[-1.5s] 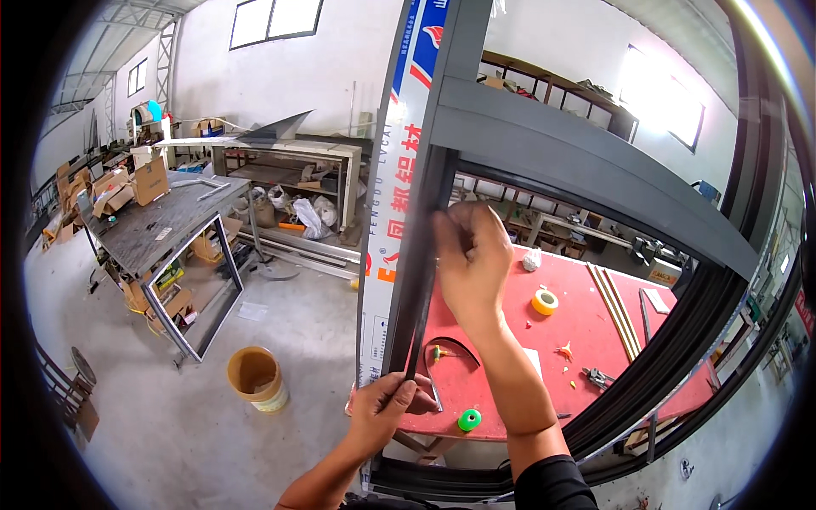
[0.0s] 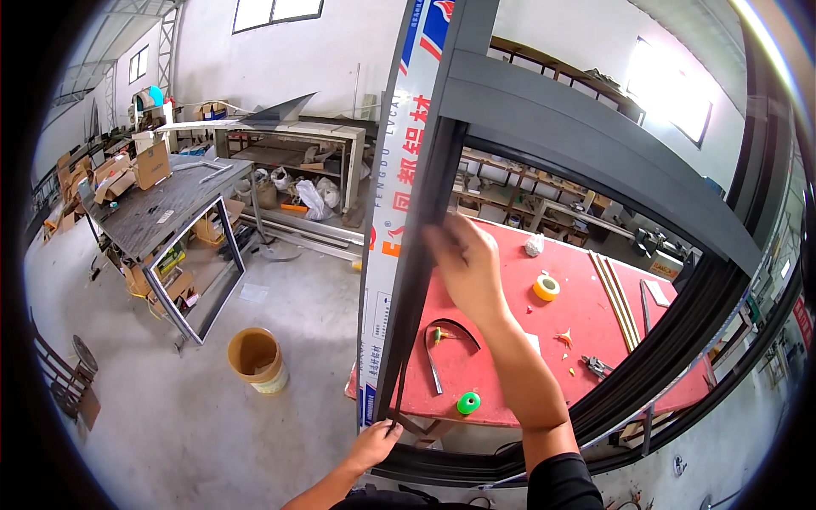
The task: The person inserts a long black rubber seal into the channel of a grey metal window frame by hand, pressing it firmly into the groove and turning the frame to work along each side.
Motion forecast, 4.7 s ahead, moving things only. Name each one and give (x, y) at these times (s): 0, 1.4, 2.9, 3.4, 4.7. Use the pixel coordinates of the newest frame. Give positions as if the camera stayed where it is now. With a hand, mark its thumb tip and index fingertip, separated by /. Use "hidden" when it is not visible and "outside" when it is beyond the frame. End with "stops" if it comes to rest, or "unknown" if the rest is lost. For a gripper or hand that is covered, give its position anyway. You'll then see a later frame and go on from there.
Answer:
long black rubber seal: (408, 351) (386, 367) (398, 388) (397, 397) (383, 422)
left hand: (400, 427)/(392, 426) (386, 446)/(383, 449) (396, 449)/(394, 456) (394, 450)/(393, 455) (385, 454)/(386, 459)
right hand: (423, 233)/(438, 245) (397, 306)/(415, 310) (402, 349)/(412, 348) (398, 361)/(408, 359) (390, 387)/(396, 381)

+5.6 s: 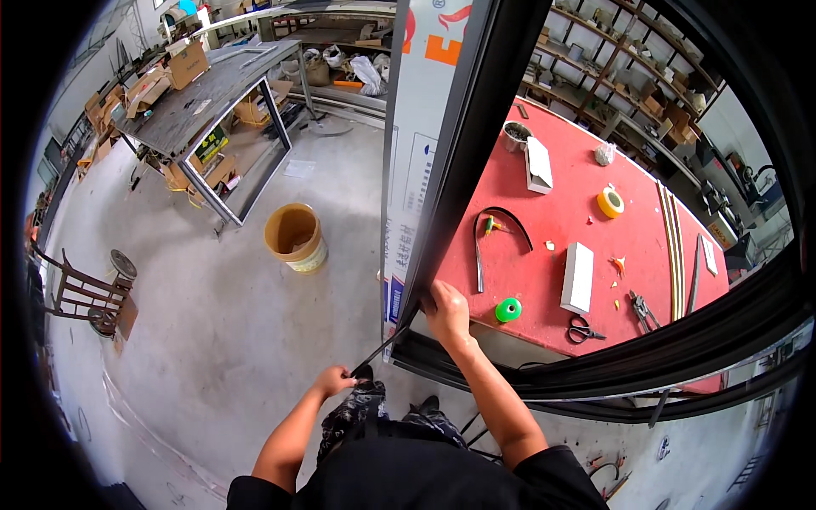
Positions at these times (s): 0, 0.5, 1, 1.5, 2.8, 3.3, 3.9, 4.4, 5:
long black rubber seal: (389, 340) (377, 350) (397, 358) (407, 357) (387, 373) (390, 366) (390, 366) (392, 363) (399, 368)
left hand: (354, 382)/(347, 377) (323, 394)/(316, 392) (387, 394)/(382, 392) (397, 394)/(394, 396) (374, 427)/(371, 433) (380, 402)/(382, 406) (379, 403)/(382, 408) (377, 400)/(380, 402) (377, 408)/(380, 408)
right hand: (423, 295)/(431, 292) (422, 302)/(431, 300) (414, 308)/(423, 306) (415, 310)/(420, 306) (420, 319)/(419, 313) (416, 319)/(414, 312) (413, 323)/(413, 314) (408, 327)/(413, 324) (405, 318)/(411, 315)

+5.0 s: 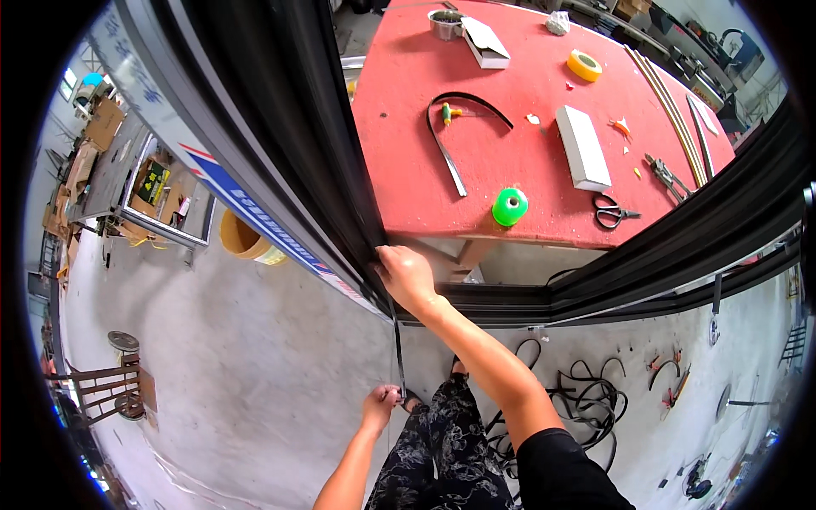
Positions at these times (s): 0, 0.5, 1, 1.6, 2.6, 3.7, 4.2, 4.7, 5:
short black rubber strip: (436, 98) (436, 98) (436, 98) (426, 109) (453, 475) (619, 471) (655, 468) (692, 413) (716, 414)
short black rubber strip: hidden hidden hidden hidden hidden hidden (664, 450) (272, 262) (384, 414)
left hand: (393, 391)/(397, 389) (374, 382)/(381, 380) (362, 369)/(369, 368) (368, 394)/(375, 392) (429, 456)/(437, 444) (613, 463)/(612, 457) (635, 410)/(636, 407) (116, 308)/(125, 305) (353, 407)/(352, 400)
right hand: (375, 266)/(381, 259) (292, 41)/(324, 16) unknown

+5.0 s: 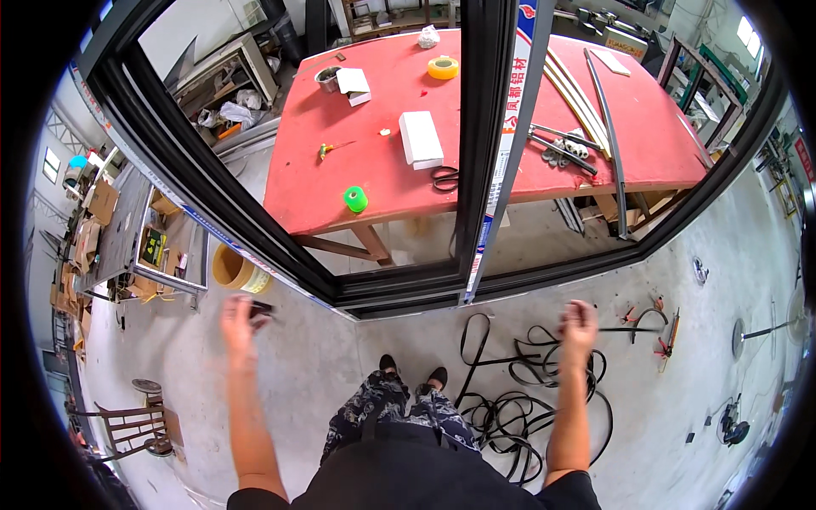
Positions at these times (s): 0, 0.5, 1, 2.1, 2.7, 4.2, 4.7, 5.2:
short black rubber strip: (615, 330) (451, 323) (409, 334) hidden (433, 322) (430, 335) stops
short black rubber strip: (260, 309) (367, 308) (412, 248) (454, 246) (454, 242) (454, 242) (456, 238) (462, 224)
left hand: (243, 299)/(244, 298) (372, 304)/(373, 303) (410, 247)/(414, 249) (458, 191)/(453, 195) (458, 196)/(455, 192) (457, 218)/(457, 214) (458, 226)/(460, 223) (456, 230)/(457, 227)
right hand: (573, 308)/(572, 307) (385, 319)/(383, 312) (400, 327)/(400, 328) (404, 313)/(406, 313) (403, 319)/(406, 317) stops

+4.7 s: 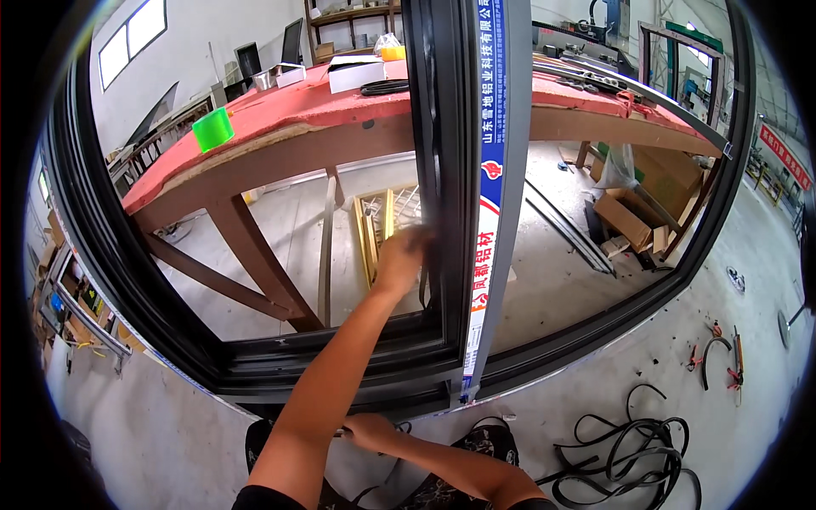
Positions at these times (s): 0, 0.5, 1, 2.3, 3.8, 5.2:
short black rubber strip: (395, 462) (389, 469) (397, 435) stops
short black rubber strip: (426, 261) (435, 237) (451, 250) (450, 265) stops
left hand: (427, 234)/(430, 232) (425, 249)/(426, 245) (432, 267)/(431, 263) (429, 294)/(431, 292) (422, 298)/(423, 295) (426, 313)/(430, 305)
right hand: (343, 436)/(348, 433) (343, 444)/(337, 434) (345, 445)/(344, 438) stops

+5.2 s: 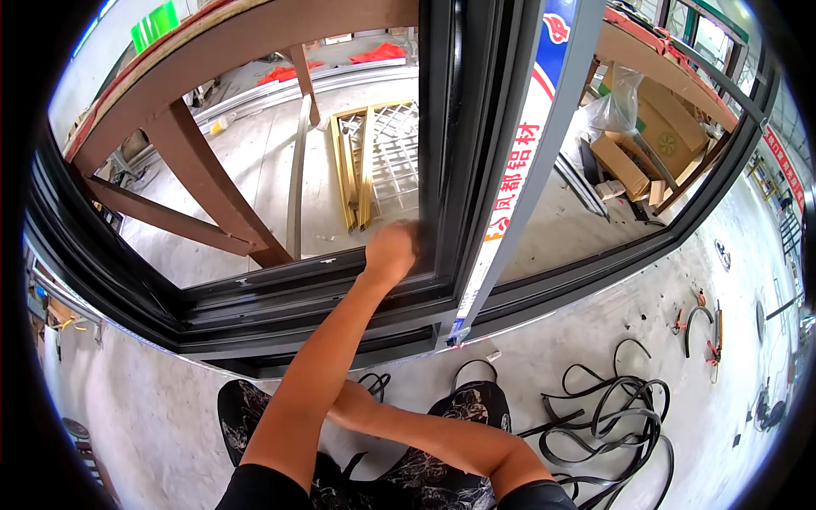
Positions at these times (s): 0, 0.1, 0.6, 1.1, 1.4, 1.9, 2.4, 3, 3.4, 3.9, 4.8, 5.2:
short black rubber strip: (441, 191) (443, 184) (443, 82) (443, 67) (453, 81) (446, 104) (442, 118) (443, 129) (440, 130) (430, 132) (414, 138) (409, 138)
left hand: (414, 240)/(419, 231) (413, 240)/(418, 232) (433, 68)/(425, 67) outside/(435, 35) (450, 34)/(438, 71) (441, 72)/(425, 87) (440, 101)/(429, 104) (438, 151)/(425, 147) (438, 176)/(426, 175) (430, 204)/(417, 198) (429, 238)/(422, 238) (424, 265)/(416, 259)
right hand: (321, 405)/(319, 399) (321, 406)/(320, 400) (324, 404)/(326, 397) (321, 399)/(326, 391) (324, 397)/(330, 389) (320, 401)/(326, 393) (320, 400)/(326, 392) (321, 399)/(326, 391) (317, 397)/(324, 389) (319, 399)/(315, 391) (311, 391)/(305, 381) (312, 392)/(307, 382)

